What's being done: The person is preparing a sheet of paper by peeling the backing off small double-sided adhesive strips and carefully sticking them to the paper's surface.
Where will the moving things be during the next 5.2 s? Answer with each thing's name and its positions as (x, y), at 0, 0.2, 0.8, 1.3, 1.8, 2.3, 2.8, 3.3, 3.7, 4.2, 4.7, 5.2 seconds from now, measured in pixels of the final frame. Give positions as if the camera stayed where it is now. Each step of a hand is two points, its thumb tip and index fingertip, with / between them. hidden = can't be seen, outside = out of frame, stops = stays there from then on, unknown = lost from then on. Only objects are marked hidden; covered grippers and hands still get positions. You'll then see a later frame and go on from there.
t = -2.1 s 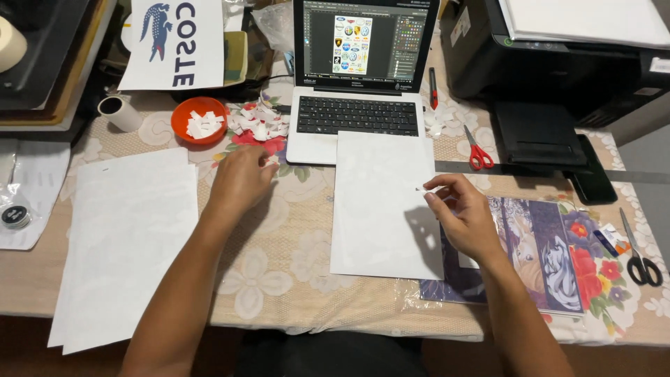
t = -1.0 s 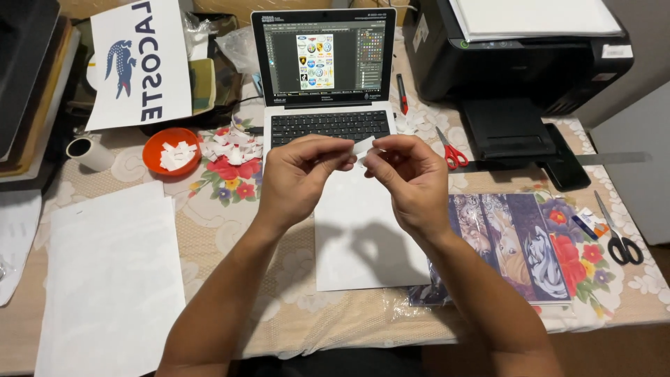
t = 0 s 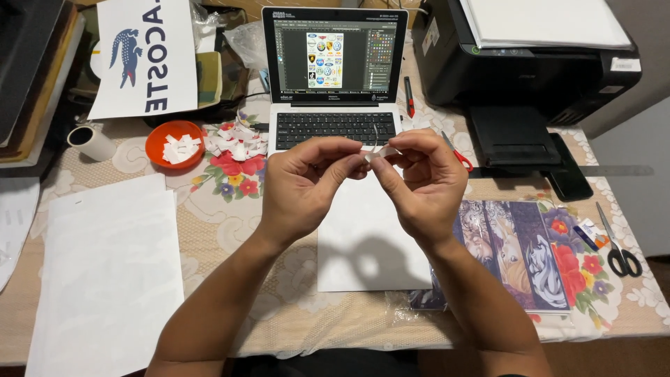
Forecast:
white backing strip: (376, 138) (376, 139) (377, 144) (379, 149) (379, 149) (384, 150) (384, 155) (382, 150) (389, 160) (383, 167) (375, 166) (386, 168)
small adhesive tape piece: (381, 153) (382, 154) (382, 156) (382, 159) (382, 160) (389, 160) (385, 160) (372, 165) hidden hidden hidden hidden
left hand: (357, 158)/(362, 147) (359, 158)/(364, 147) (361, 158)/(364, 146) (361, 162)/(363, 149) (361, 164)/(364, 152) (370, 178)/(365, 156) (367, 167)/(364, 151) (358, 160)/(347, 143) (367, 170)/(332, 135) (371, 174)/(334, 139) (369, 174)/(340, 143) (373, 175)/(345, 144)
right hand: (374, 159)/(393, 141) (373, 160)/(394, 141) (372, 162)/(396, 149) (370, 163)/(394, 151) (369, 165)/(392, 151) (373, 169)/(402, 142) (375, 167)/(408, 144) (356, 175)/(367, 153) (378, 162)/(373, 163) (403, 156)/(386, 161) (379, 163)/(381, 163) (403, 148)/(393, 169)

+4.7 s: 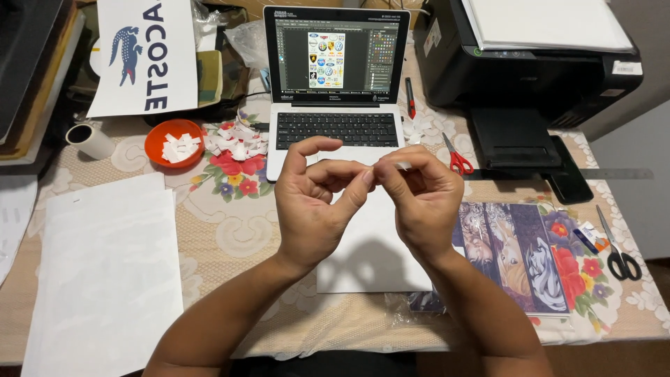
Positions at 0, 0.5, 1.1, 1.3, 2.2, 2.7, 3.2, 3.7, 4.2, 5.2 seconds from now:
white paper sheet: (373, 219) (373, 219) (373, 219) (373, 219) (373, 219) (373, 219) (373, 219) (373, 219) (373, 219) (371, 196)
white backing strip: (377, 169) (387, 171) (376, 172) (381, 163) (370, 173) (375, 162) (371, 164) (166, 122) hidden hidden
left hand: (371, 176)/(342, 145) (374, 177)/(346, 146) (397, 202)/(385, 150) (378, 169)/(380, 163) (360, 171)/(365, 180) (341, 164)/(350, 165) (355, 157)/(363, 166) (150, 123)/(148, 127) (154, 138)/(151, 131) (320, 207)/(307, 171)
right hand: (381, 165)/(382, 165) (404, 151)/(394, 172) (397, 154)/(392, 165) (393, 155)/(382, 165) (384, 154)/(383, 180) (396, 143)/(390, 171) (393, 147)/(381, 176) (406, 173)/(408, 186) (422, 180)/(426, 184) (423, 190)/(435, 168)

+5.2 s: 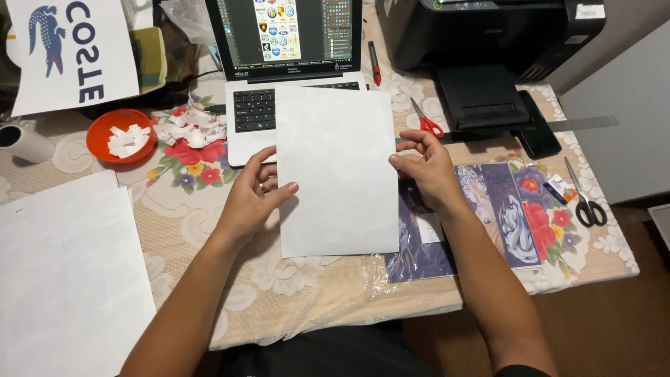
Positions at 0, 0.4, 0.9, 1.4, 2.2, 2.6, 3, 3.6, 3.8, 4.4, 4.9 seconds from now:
white paper sheet: (337, 172) (325, 168) (306, 124) (279, 141) (278, 157) (280, 160) (283, 157) (283, 162) (283, 164) (284, 164) (276, 158)
left hand: (287, 189)/(270, 153) (256, 174)/(261, 142) (163, 233)/(264, 168) (302, 215)/(304, 195) (295, 213)/(304, 200) (293, 209)/(301, 207) (292, 207)/(300, 207) (295, 204)/(300, 206) (292, 203)/(297, 204) (290, 199)/(297, 202) (276, 194)/(287, 194)
right hand: (392, 160)/(403, 136) (388, 141)/(399, 120) (390, 121)/(408, 105) (370, 148)/(411, 120) (331, 220)/(315, 226) (312, 235)/(299, 252) (311, 243)/(294, 247) (303, 238)/(296, 238) (312, 239)/(304, 226) (310, 224)/(321, 222) (315, 221)/(327, 218)

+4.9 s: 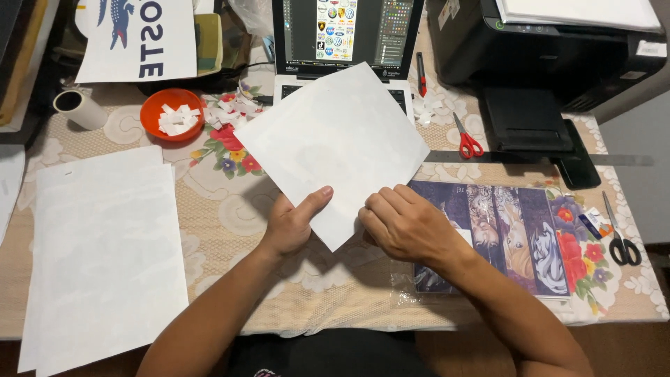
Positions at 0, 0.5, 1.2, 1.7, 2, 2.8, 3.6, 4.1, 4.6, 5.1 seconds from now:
white paper sheet: (335, 152) (320, 145) (308, 122) (320, 130) (338, 137) (365, 139) (341, 174) (390, 221) stops
small adhesive tape piece: hidden (359, 212) (360, 201) (360, 209) hidden hidden (444, 214) (486, 201) (414, 162) (403, 180)
left hand: (325, 187)/(333, 188) (314, 178)/(321, 172) (305, 182)/(308, 162) (302, 177)/(304, 152) (310, 182)/(311, 155) (329, 193)/(336, 170) (294, 213)/(303, 184) (324, 230)/(309, 218) (207, 126)/(202, 114) (226, 102)/(223, 104)
right hand: (361, 219)/(371, 217) (367, 218)/(372, 216) (370, 207)/(372, 188) (366, 215)/(362, 213) (364, 213)/(353, 204) (357, 220)/(351, 190) (458, 214)/(456, 208) (492, 200)/(481, 192) (416, 168)/(415, 158) (397, 183)/(406, 179)

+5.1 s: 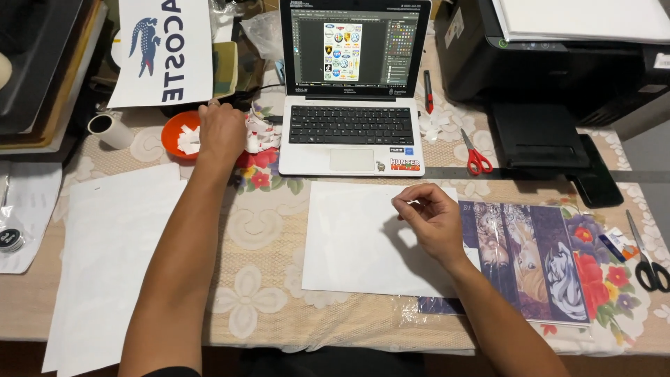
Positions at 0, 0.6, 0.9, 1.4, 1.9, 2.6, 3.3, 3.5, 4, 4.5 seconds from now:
small adhesive tape piece: (403, 201) (393, 188) (385, 174) (401, 183) (400, 187) (401, 188) (405, 188) (407, 189) (415, 188) (411, 182)
white backing strip: hidden hidden (374, 147) (387, 161) (385, 164) (388, 165) (390, 166) (390, 167) (395, 168) (389, 164)
left hand: (239, 126)/(237, 127) (300, 117)/(300, 115) (366, 162)/(372, 158) (372, 175)/(385, 174) (371, 179)/(384, 180) (373, 183)/(385, 182) (371, 186)/(385, 185) (372, 190)/(385, 187) (379, 197)/(394, 186) (383, 192)/(393, 178)
right hand: (397, 205)/(406, 201) (387, 191)/(402, 187) (389, 179)/(411, 177) (383, 187)/(412, 182) (384, 189)/(414, 186) (384, 192)/(413, 187) (388, 190)/(416, 186) (388, 193)/(417, 188) (391, 190)/(425, 185) (389, 185)/(418, 180)

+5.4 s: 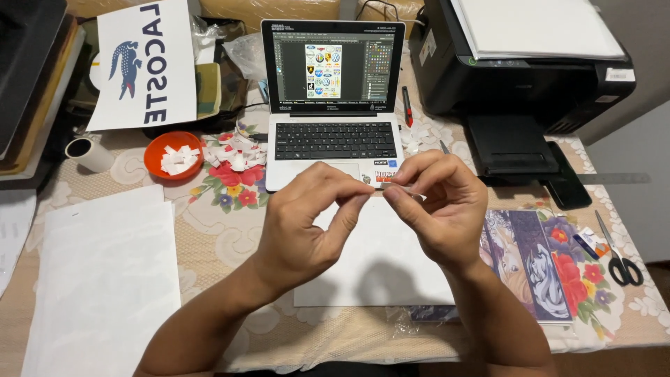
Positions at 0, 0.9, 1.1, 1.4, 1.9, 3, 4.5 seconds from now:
small adhesive tape piece: (403, 192) (386, 192) (392, 187) (387, 191) (388, 192) (382, 191) (382, 189)
white backing strip: (380, 188) (386, 187) (387, 172) (383, 176) (389, 178) (372, 177) (378, 188)
left hand: (366, 191)/(375, 189) (368, 198)/(375, 189) (371, 195)/(377, 185) (371, 197)/(373, 183) (377, 203)/(372, 188) (372, 197)/(365, 185) (365, 188)/(375, 183)
right hand: (389, 189)/(415, 192) (375, 196)/(397, 196) (380, 191)/(401, 190) (381, 199)/(400, 191) (379, 197)/(398, 202) (376, 197)/(392, 204) (379, 195)/(399, 198)

